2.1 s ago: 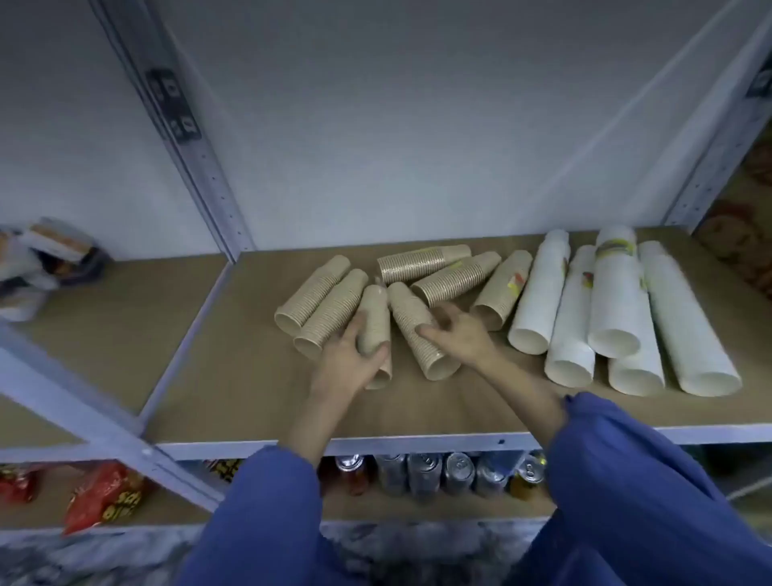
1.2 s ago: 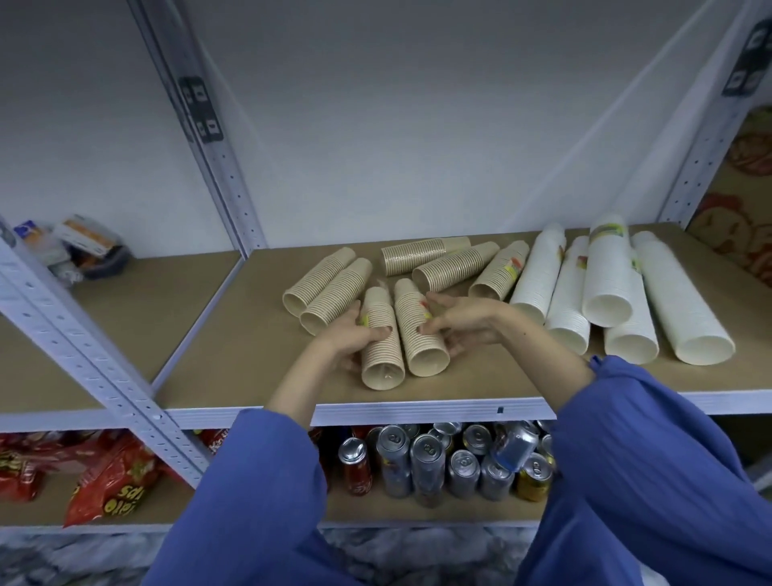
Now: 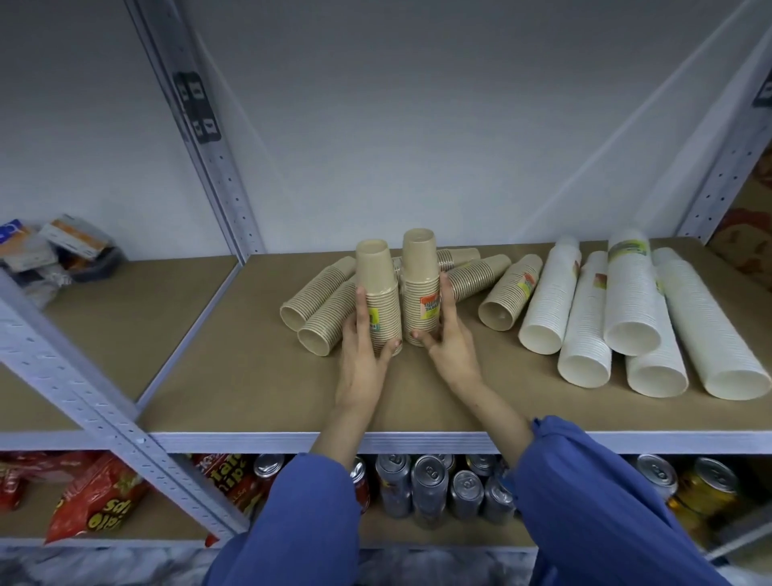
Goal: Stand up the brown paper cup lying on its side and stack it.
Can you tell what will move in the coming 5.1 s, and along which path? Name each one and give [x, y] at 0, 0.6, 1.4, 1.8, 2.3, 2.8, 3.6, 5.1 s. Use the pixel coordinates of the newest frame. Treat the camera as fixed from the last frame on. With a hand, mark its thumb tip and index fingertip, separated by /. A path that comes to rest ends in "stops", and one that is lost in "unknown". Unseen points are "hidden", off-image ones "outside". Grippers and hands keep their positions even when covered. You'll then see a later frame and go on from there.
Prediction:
brown paper cup stack: [316, 292] [316, 292] [316, 292] [312, 283] [273, 319] [211, 285] [213, 294] [220, 311]
brown paper cup stack: [330, 318] [330, 318] [336, 304] [331, 306] [309, 328] [277, 278] stops
left hand: [398, 335]/[358, 285] [342, 389]/[317, 328] [290, 305]/[267, 271] [314, 291]/[298, 271] [284, 329]/[279, 300] [245, 321]/[185, 276] [248, 341]/[189, 294] [481, 357]/[485, 336]
right hand: [411, 329]/[443, 270] [387, 365]/[418, 314] [307, 320]/[359, 295] [301, 299]/[349, 294] [288, 331]/[311, 319] [274, 322]/[294, 257] [273, 329]/[297, 265] [508, 305]/[506, 276]

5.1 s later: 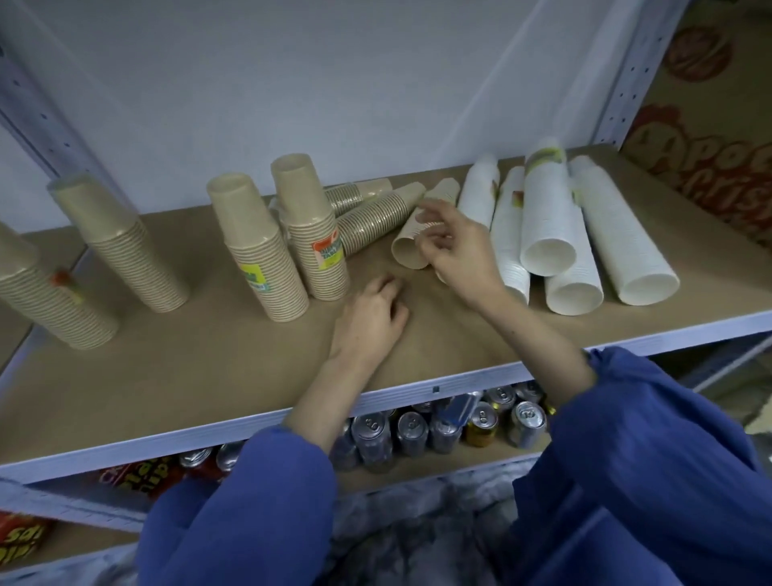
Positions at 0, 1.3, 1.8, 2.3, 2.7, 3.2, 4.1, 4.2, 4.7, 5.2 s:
brown paper cup stack: [352, 196] [349, 200] [352, 195] [356, 190] [353, 197] [358, 114] [366, 237] [359, 238] [355, 228] [355, 228]
brown paper cup stack: [423, 225] [423, 225] [423, 225] [423, 225] [423, 225] [423, 225] [423, 225] [423, 225] [423, 225] [445, 186]
right hand: [419, 238]/[414, 205] [371, 179]/[346, 169] unknown

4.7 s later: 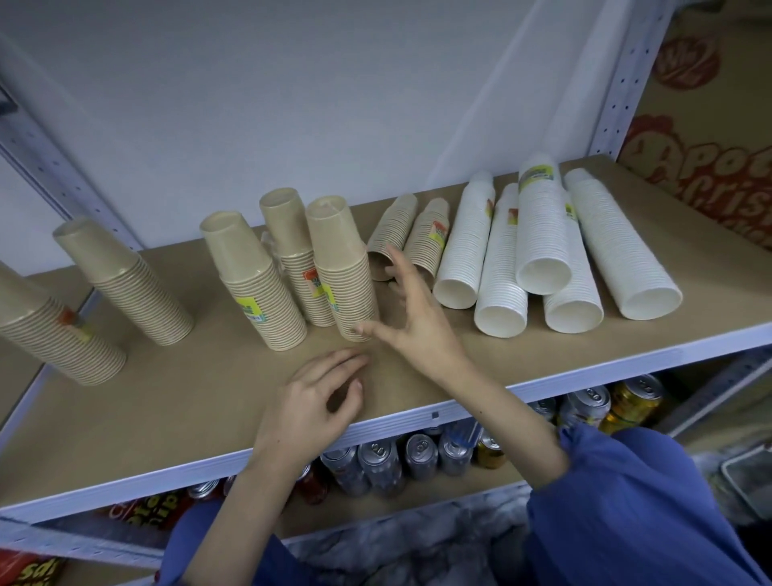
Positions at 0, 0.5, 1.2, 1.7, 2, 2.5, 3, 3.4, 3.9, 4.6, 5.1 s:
brown paper cup stack: [392, 232] [394, 229] [395, 226] [394, 218] [401, 184] [399, 196] [397, 203] stops
brown paper cup stack: [427, 239] [439, 208] [433, 250] [430, 248] [449, 217] [443, 169] [456, 166] [475, 157] [444, 191] [446, 194] [449, 197]
left hand: [358, 377]/[368, 358] [438, 195]/[436, 174] [411, 223]/[391, 225] [406, 219]/[380, 192] [417, 212]/[375, 164] [425, 228]/[373, 182] [426, 247]/[374, 195] [421, 254]/[374, 196] [424, 246]/[374, 199] [422, 250]/[373, 205] [455, 269]/[435, 238]
right hand: [352, 327]/[384, 247] [406, 224]/[416, 213] [425, 229]/[435, 221] [414, 233]/[443, 218] [428, 224]/[472, 184] [434, 222]/[464, 150] [441, 220]/[480, 150] [456, 213]/[501, 140] [432, 238]/[467, 177] [422, 248]/[474, 189] [503, 225]/[501, 194]

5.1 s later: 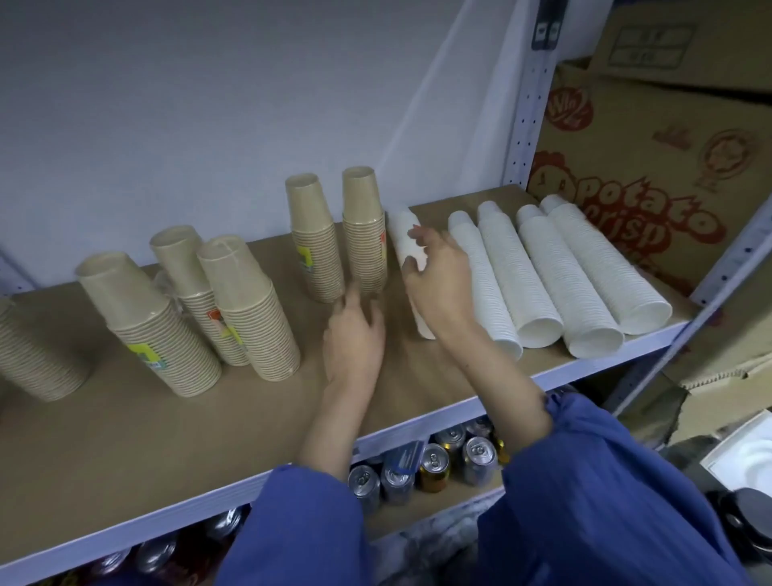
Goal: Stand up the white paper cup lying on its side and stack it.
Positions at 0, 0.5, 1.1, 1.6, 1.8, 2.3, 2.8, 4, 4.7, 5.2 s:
white paper cup stack: [413, 266] [436, 282] [433, 289] [445, 168] [434, 164] [429, 159] [427, 160] stops
white paper cup stack: [485, 284] [484, 301] [480, 301] [508, 173] [487, 160] [477, 156] stops
white paper cup stack: [517, 274] [517, 274] [517, 274] [517, 274] [517, 274] [517, 274] [517, 274] [529, 261] [389, 192] [384, 191]
left hand: [372, 299]/[353, 269] [446, 294]/[407, 258] [446, 292]/[414, 263] [446, 238]/[404, 172] [439, 238]/[396, 181] [437, 232]/[395, 187] [434, 275]/[411, 211] [412, 329]/[410, 308] [370, 343]/[366, 321] [367, 342]/[364, 322]
right hand: [412, 256]/[411, 226] [460, 301]/[479, 296] [451, 308]/[483, 269] [463, 243]/[521, 177] [455, 242]/[502, 171] [453, 235]/[490, 171] [468, 245]/[500, 168] [500, 267]/[551, 226] [372, 287]/[406, 233] [365, 290]/[408, 230]

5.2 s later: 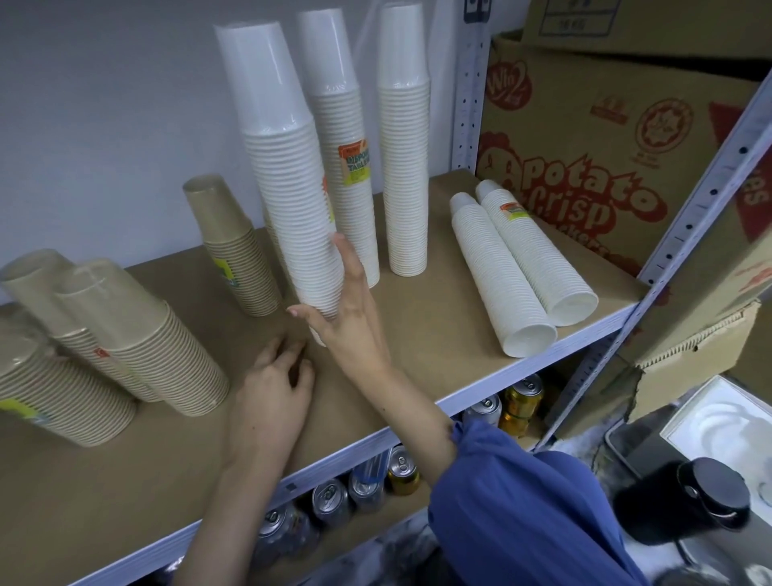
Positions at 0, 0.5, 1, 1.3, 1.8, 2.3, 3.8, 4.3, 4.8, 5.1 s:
white paper cup stack: [501, 274] [501, 274] [499, 275] [494, 274] [495, 146] [490, 141] [479, 138] [488, 139] stops
white paper cup stack: [537, 253] [537, 253] [529, 253] [536, 252] [531, 147] [554, 132] [539, 136] [552, 133] stops
left hand: [304, 358]/[302, 335] [430, 303]/[426, 301] [509, 238]/[470, 228] [518, 263]/[462, 237] [504, 214]/[465, 136] [496, 225]/[457, 167] [479, 259]/[446, 196] [465, 260]/[445, 198] [476, 262]/[446, 211] [474, 265]/[439, 221]
right hand: [292, 303]/[329, 233] [477, 227]/[500, 182] [506, 252]/[535, 223] [515, 270]/[525, 243] [503, 217]/[550, 142] [502, 226]/[563, 155] [505, 244]/[555, 178] [509, 244]/[571, 181] [513, 247]/[566, 180] [505, 248]/[583, 187]

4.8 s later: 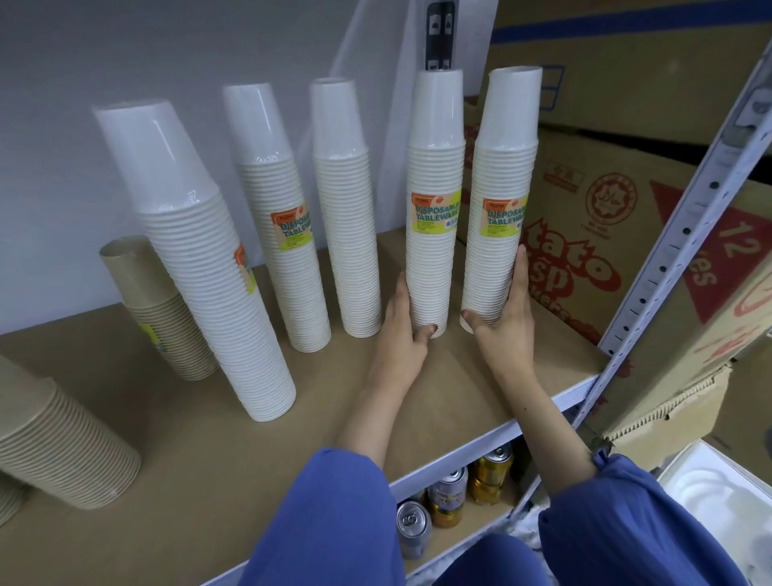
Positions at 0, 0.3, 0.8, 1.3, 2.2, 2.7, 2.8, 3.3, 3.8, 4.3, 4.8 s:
white paper cup stack: [347, 210] [347, 210] [347, 210] [354, 208] [361, 209] [365, 209] [363, 209] [360, 210] [361, 214] [364, 212] [377, 213]
white paper cup stack: [206, 266] [206, 266] [206, 266] [206, 266] [206, 266] [206, 266] [206, 266] [217, 261] [255, 249] [269, 242] [296, 242]
left hand: [432, 324]/[401, 270] [428, 327]/[393, 280] [381, 381]/[388, 360] [369, 382]/[379, 360] [369, 378]/[377, 355] [347, 378]/[359, 360] [315, 374]/[313, 345] [291, 369]/[211, 325] [293, 367]/[234, 318] [308, 371]/[249, 314] [315, 369]/[270, 302]
right hand: [469, 311]/[519, 245] [459, 311]/[537, 253] [378, 328]/[395, 281] [346, 310]/[389, 252] [350, 324]/[396, 267] [352, 326]/[396, 270] [350, 323]/[398, 268] [347, 326]/[391, 258] [361, 331]/[379, 260] [351, 330]/[389, 258] [373, 331]/[401, 261]

